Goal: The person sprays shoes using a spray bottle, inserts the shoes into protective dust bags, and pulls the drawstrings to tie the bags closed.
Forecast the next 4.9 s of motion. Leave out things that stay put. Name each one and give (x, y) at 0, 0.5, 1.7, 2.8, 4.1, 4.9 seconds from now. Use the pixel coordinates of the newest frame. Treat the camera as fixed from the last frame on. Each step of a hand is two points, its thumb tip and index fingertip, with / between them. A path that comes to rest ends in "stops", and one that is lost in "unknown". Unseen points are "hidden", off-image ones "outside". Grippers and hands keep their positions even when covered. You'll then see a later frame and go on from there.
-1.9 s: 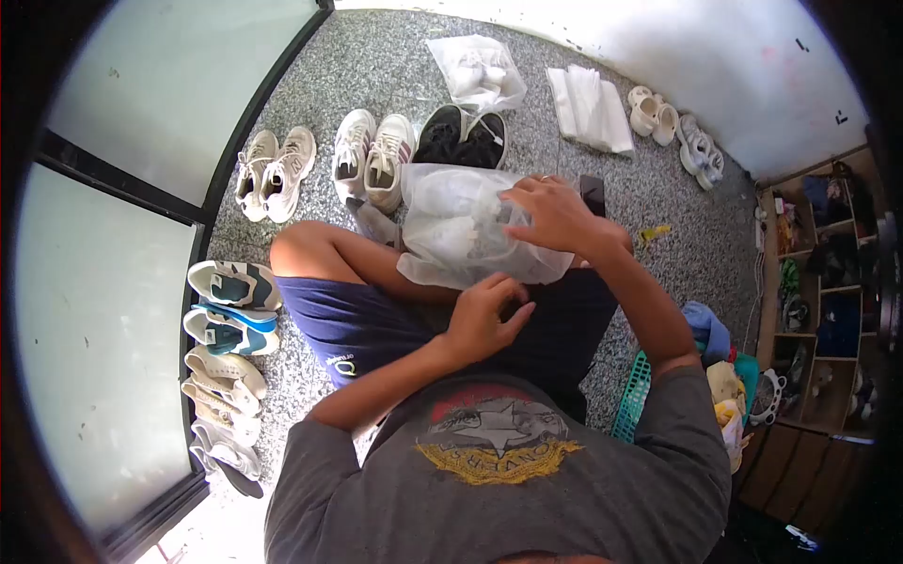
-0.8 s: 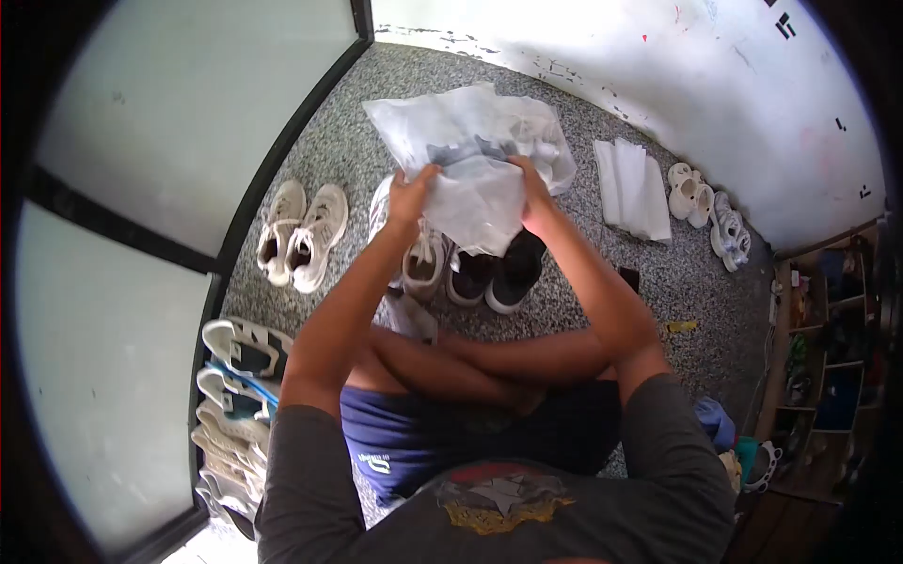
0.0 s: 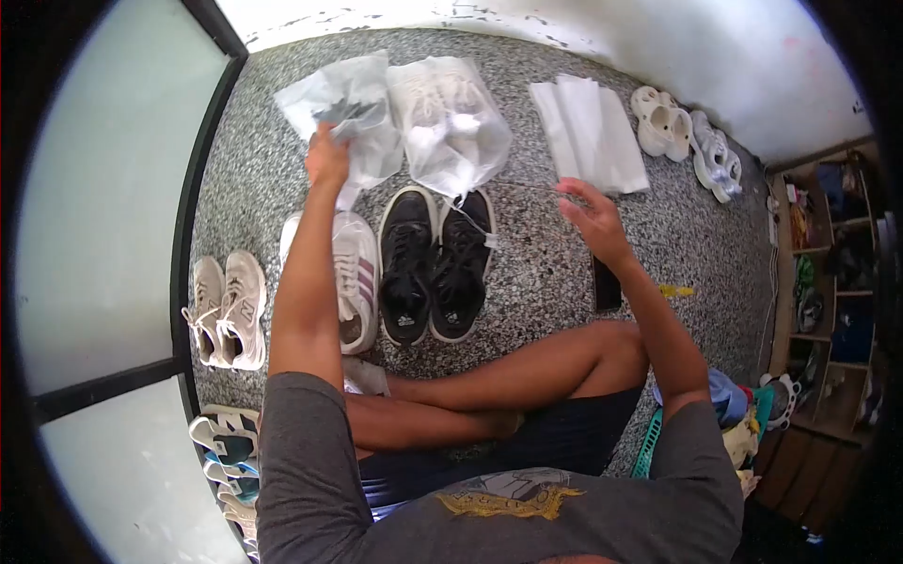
white dust bag holding white shoes: (449, 121) (431, 105) (432, 89) stops
pair of white sneakers with mauve stripes: (339, 279) (339, 279) (330, 274) (362, 260) (350, 257) (462, 562)
black sneaker with white sole: (408, 265) (408, 265) (408, 267) (448, 233) stops
black sneaker with white sole: (461, 265) (461, 265) (463, 257) (513, 226) stops
small yellow spray bottle: (676, 292) (676, 292) (676, 292) (676, 292) (611, 298) (624, 286)
left hand: (348, 141)/(332, 121) (376, 136)/(324, 106) (329, 323)/(325, 313) (379, 311)/(360, 298) (394, 327)/(373, 310) outside
right hand: (563, 202)/(561, 181) (446, 134)/(449, 132) (411, 353)/(427, 314) (678, 336)/(689, 323) (625, 269)/(604, 303) (646, 247)/(629, 274)

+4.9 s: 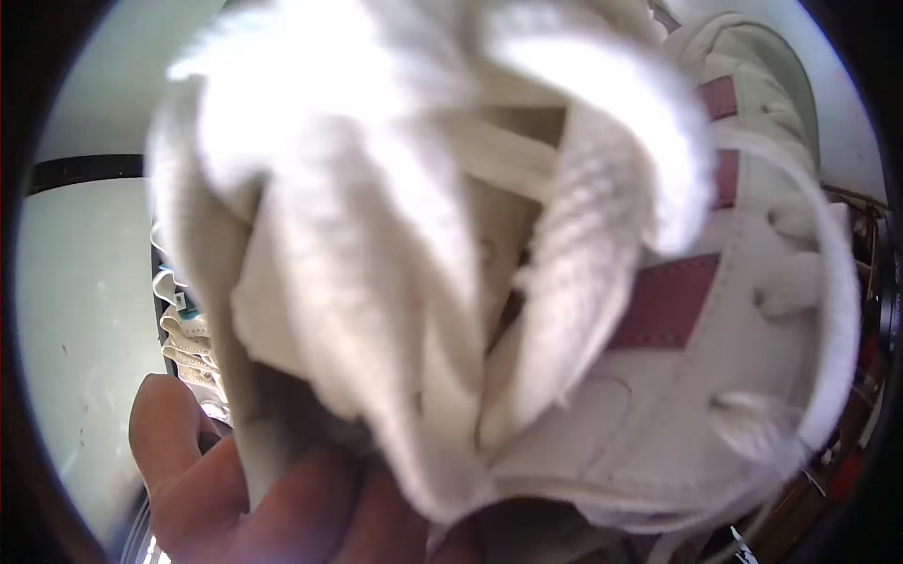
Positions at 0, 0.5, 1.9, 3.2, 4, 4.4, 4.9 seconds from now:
pair of white sneakers with mauve stripes: (480, 268) (418, 62) (385, 68) stops
small yellow spray bottle: (655, 120) (662, 119) (413, 82) (503, 65) (684, 229) (693, 254) (709, 312)
left hand: (444, 507)/(496, 489) (417, 157)/(402, 125) (304, 43)/(308, 60) (304, 52)/(316, 67) (477, 96)/(466, 69) (329, 158)/(313, 147) (346, 468)/(319, 419)
right hand: (676, 110)/(656, 132) (676, 102)/(651, 131) (394, 83)/(443, 100) (476, 45)/(495, 74) (676, 216)/(685, 225) (701, 233)/(700, 233) (309, 436)/(265, 408)

